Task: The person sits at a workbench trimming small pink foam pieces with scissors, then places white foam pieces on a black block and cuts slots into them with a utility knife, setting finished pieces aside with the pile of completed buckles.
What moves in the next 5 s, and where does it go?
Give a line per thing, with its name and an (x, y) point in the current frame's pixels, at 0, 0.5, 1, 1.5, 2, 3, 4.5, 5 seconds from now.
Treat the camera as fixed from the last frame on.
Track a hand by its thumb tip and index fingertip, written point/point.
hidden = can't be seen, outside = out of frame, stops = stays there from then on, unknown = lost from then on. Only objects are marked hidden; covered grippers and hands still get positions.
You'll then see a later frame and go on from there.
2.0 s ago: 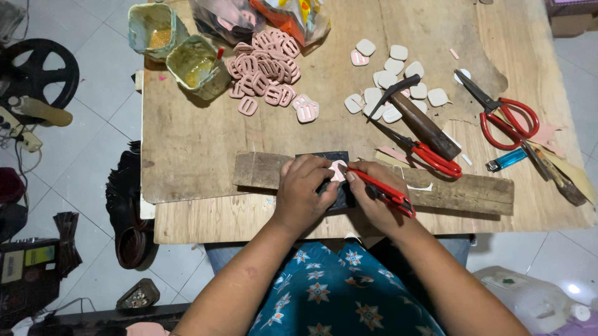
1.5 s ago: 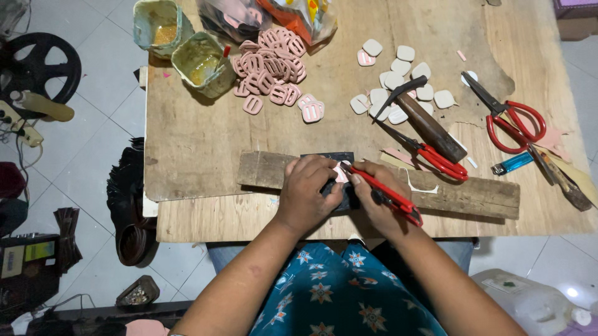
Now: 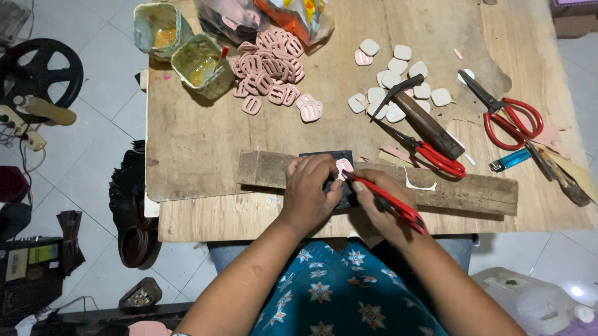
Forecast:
red utility knife: (386, 198) (417, 165) (412, 170) (410, 170) (413, 168) (391, 188) (364, 215) (389, 195)
pink and white foam buckle piece: (344, 168) (335, 152) (327, 139) (319, 127) (312, 115) stops
pink and white foam buckle piece: (358, 103) (358, 103) (358, 103) (346, 112) (344, 174) (341, 170) (345, 168) (345, 168)
left hand: (339, 183)/(333, 173) (321, 156)/(320, 152) (347, 109)/(353, 101) (339, 113)/(343, 97) (339, 192)/(339, 175) (340, 186)/(335, 175) (338, 186)/(338, 173) (344, 183)/(338, 174)
right hand: (358, 186)/(359, 173) (394, 155)/(393, 145) (390, 160)/(389, 151) (388, 160)/(387, 151) (389, 157)/(390, 148) (365, 176)/(365, 163) (343, 188)/(346, 174) (358, 182)/(359, 170)

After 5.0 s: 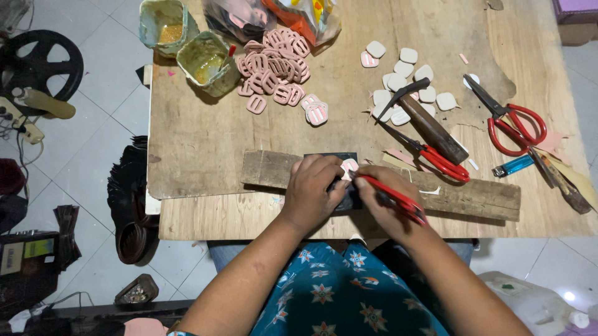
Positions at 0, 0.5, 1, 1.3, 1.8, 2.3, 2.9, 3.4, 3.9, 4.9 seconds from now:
red utility knife: (392, 197) (426, 170) (422, 171) (422, 169) (425, 172) (424, 180) (418, 188) (418, 184) (422, 171) (427, 169)
black cutting block: (332, 182) (338, 162) (340, 173) (340, 173) (348, 187) stops
pink and white foam buckle piece: (349, 169) (334, 140) (346, 185) (322, 118) stops
pink and white foam buckle piece: (376, 49) (376, 49) (376, 49) (376, 49) (376, 49) (376, 49) (374, 61) (339, 108) (293, 170) (357, 179)
pink and white foam buckle piece: (369, 60) (369, 60) (369, 60) (369, 60) (369, 60) (369, 60) hidden hidden (304, 165) (304, 166)
left hand: (346, 184)/(341, 174) (332, 151)/(321, 140) (333, 195)/(333, 181) (312, 136)/(306, 125) (350, 165)/(349, 150) (362, 105)/(366, 96) (362, 77)/(364, 73) (359, 81)/(358, 75) (286, 176)/(286, 155) (353, 187)/(357, 163)
right hand: (360, 183)/(362, 172) (406, 157)/(403, 149) (401, 158)/(398, 150) (400, 158)/(398, 151) (403, 159)/(399, 151) (407, 165)/(401, 157) (401, 175)/(393, 165) (398, 170)/(392, 162) (401, 160)/(396, 152) (406, 154)/(402, 147)

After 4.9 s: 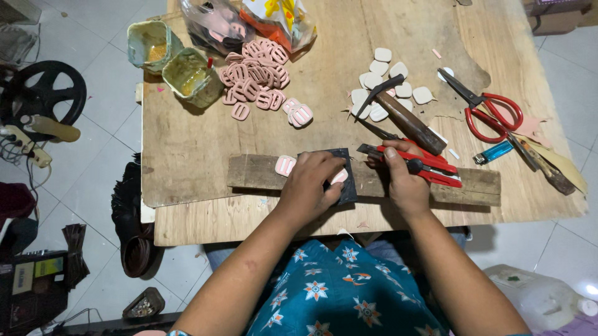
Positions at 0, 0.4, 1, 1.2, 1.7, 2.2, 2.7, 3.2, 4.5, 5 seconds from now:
red utility knife: (411, 163) (397, 176) (395, 185) (393, 190) (383, 194) (386, 186) (381, 198) (369, 205) (411, 173) (412, 174)
pink and white foam buckle piece: (338, 175) (337, 180) (341, 174) (341, 174) (341, 175) (342, 174) (341, 175) (342, 172) (326, 128) (326, 128)
left hand: (340, 186)/(342, 162) (329, 184)/(338, 172) (340, 190)/(336, 177) (338, 190)/(336, 178) (340, 188)/(337, 177) (343, 189)/(338, 179) (340, 188)/(335, 176) (339, 189)/(333, 178) (292, 132)/(286, 114) (283, 168)/(283, 156)
right hand: (389, 150)/(386, 144) (384, 161)/(374, 154) (371, 174)/(370, 164) (366, 178)/(366, 169) (357, 183)/(360, 171) (356, 180)/(358, 174) (355, 186)/(360, 171) (344, 188)/(347, 176) (391, 162)/(389, 153) (391, 164)/(389, 155)

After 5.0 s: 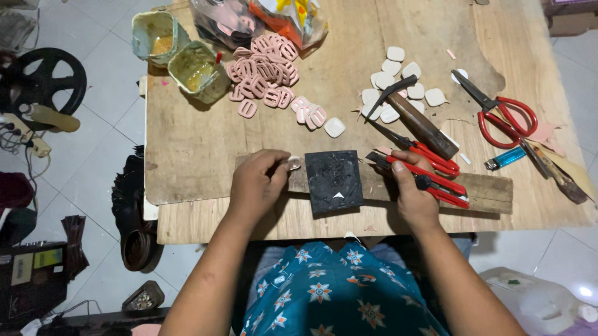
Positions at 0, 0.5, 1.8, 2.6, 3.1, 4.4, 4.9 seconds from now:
red utility knife: (420, 175) (418, 177) (393, 188) (375, 208) (405, 192) (412, 176) (403, 189)
wooden-handled hammer: (418, 120) (418, 120) (418, 120) (418, 120) (418, 120) (420, 124) (495, 140)
pink and white foam buckle piece: (292, 163) (349, 175) (350, 174) (350, 172) (351, 173) hidden hidden
left hand: (289, 166)/(289, 153) (345, 183)/(343, 172) (348, 188)/(342, 180) (348, 188)/(341, 172) (349, 185)/(342, 168) (371, 117)/(363, 114) (425, 120)/(420, 119)
right hand: (398, 165)/(396, 155) (396, 166)/(393, 157) (363, 178)/(364, 174) (351, 187)/(355, 176) (372, 177)/(374, 168) (390, 164)/(391, 156) (378, 176)/(381, 168)

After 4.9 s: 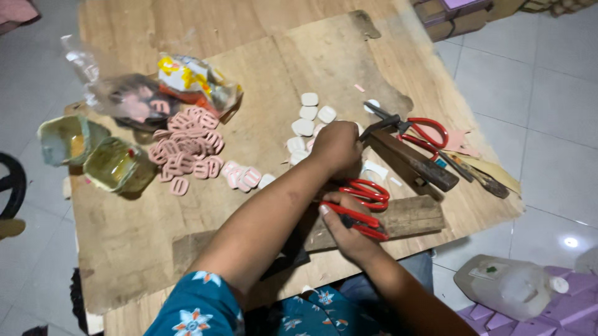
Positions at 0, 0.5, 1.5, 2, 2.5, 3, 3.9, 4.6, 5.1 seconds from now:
red utility knife: (350, 217) (346, 228) (346, 214) (348, 204) (326, 243) (346, 220) (350, 222) (337, 221) (332, 228)
wooden-handled hammer: (411, 156) (416, 171) (413, 165) stops
pink and white foam buckle piece: hidden hidden hidden (283, 213) (304, 246) (318, 241) (288, 215) stops
left hand: (356, 144)/(352, 143) (367, 162)/(360, 160) (317, 128)/(320, 118) (275, 220)/(274, 205) (292, 249)/(298, 238) (305, 281)/(292, 273) (298, 231)/(280, 214) (291, 235)/(283, 225) (292, 231)/(286, 224)
right hand: (324, 210)/(326, 200) (318, 220)/(318, 207) (321, 208)/(322, 197) (322, 196)/(322, 183) (310, 247)/(315, 239) (325, 238)/(327, 242) (321, 223)/(320, 209) (312, 220)/(311, 201) (305, 226)/(303, 215)

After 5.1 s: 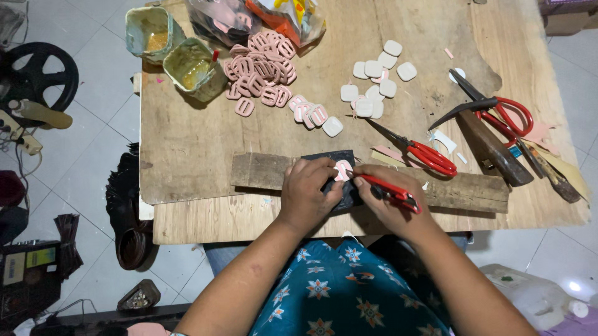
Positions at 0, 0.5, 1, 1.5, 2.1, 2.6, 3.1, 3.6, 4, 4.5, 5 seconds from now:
red utility knife: (385, 189) (378, 193) (366, 207) (373, 184) (404, 167) (404, 166) (401, 167) (399, 169) (402, 166) (386, 186) (388, 188)
pink and white foam buckle piece: (342, 170) (341, 170) (343, 168) (341, 167) (341, 172) (336, 172) (330, 153) (324, 134) (319, 119) stops
pink and white foam buckle piece: (349, 92) (349, 92) (349, 92) (349, 92) (349, 92) (349, 92) (349, 92) (351, 95) (342, 173) stops
left hand: (340, 184)/(336, 176) (340, 185)/(334, 176) (337, 184)/(333, 174) (339, 182)/(334, 175) (334, 181)/(329, 169) (336, 185)/(328, 164) (334, 111)/(335, 100) (339, 101)/(340, 95) (325, 187)/(329, 176) (338, 189)/(332, 177) (340, 187)/(333, 176)
right hand: (358, 182)/(357, 171) (354, 183)/(356, 168) (345, 189)/(345, 174) (351, 182)/(351, 170) (381, 155)/(383, 143) (380, 158)/(382, 145) (378, 159)/(381, 147) (377, 159)/(379, 148) (380, 159)/(381, 147) (364, 179)/(364, 166) (366, 179)/(367, 166)

